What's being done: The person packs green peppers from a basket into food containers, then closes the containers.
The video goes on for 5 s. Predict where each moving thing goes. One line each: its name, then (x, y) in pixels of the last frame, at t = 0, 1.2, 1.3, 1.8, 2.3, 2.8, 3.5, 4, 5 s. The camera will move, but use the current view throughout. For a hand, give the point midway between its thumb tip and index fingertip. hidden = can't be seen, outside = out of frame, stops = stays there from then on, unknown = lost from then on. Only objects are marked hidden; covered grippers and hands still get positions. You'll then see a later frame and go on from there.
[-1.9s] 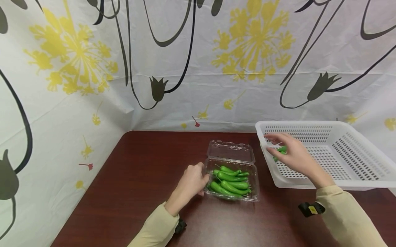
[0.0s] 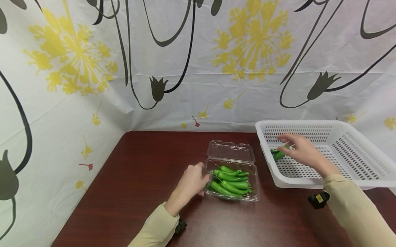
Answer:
green pepper: (279, 156) (279, 156) (279, 155) (281, 157) (283, 163) (284, 165) (284, 163) (284, 162) (285, 158)
right hand: (281, 143) (279, 155) (279, 156) (282, 160) (287, 166) (293, 167) (294, 166) (294, 165) (294, 163)

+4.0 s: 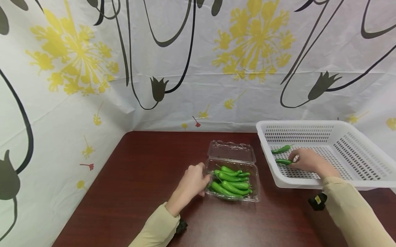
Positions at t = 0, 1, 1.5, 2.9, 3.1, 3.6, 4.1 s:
green pepper: (285, 162) (285, 158) (285, 157) (280, 148) (278, 148) (274, 147) (271, 147)
right hand: (294, 165) (295, 163) (294, 161) (290, 154) (287, 153) (282, 152) (279, 151)

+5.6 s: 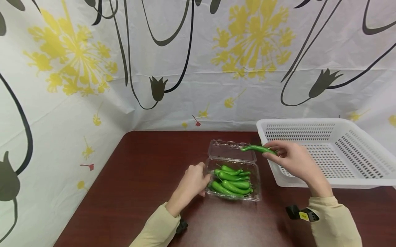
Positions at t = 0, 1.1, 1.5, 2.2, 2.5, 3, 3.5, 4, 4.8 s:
green pepper: (259, 148) (245, 158) (239, 162) (233, 166) (232, 169) stops
right hand: (267, 153) (254, 160) (248, 165) (242, 168) (241, 170) (240, 171) stops

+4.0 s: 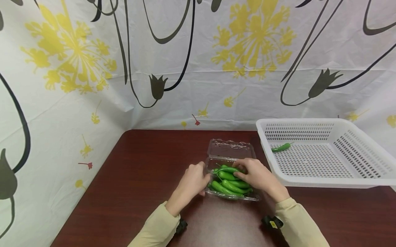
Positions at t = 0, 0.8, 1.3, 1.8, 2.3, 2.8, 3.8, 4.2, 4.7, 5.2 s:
right hand: (236, 171) (236, 170) (238, 171) (237, 169) (238, 168) (238, 167) (250, 155) (254, 151) (261, 146) (270, 140)

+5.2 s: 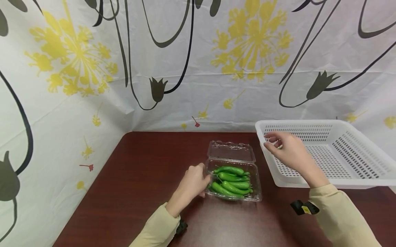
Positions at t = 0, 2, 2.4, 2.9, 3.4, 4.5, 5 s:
right hand: (269, 141) (290, 123) (291, 124) (291, 124) (292, 125) (287, 133) (286, 137)

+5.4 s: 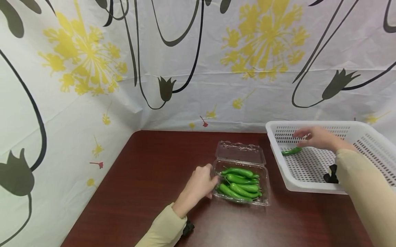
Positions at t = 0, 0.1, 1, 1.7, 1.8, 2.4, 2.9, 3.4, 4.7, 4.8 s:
green pepper: (293, 151) (293, 151) (291, 151) (292, 154) (292, 155) (292, 156) (291, 150) (294, 145) (298, 139) (298, 139)
right hand: (298, 142) (298, 143) (298, 150) (302, 155) (302, 156) (303, 157) (305, 154) (307, 149) (312, 141) (313, 140)

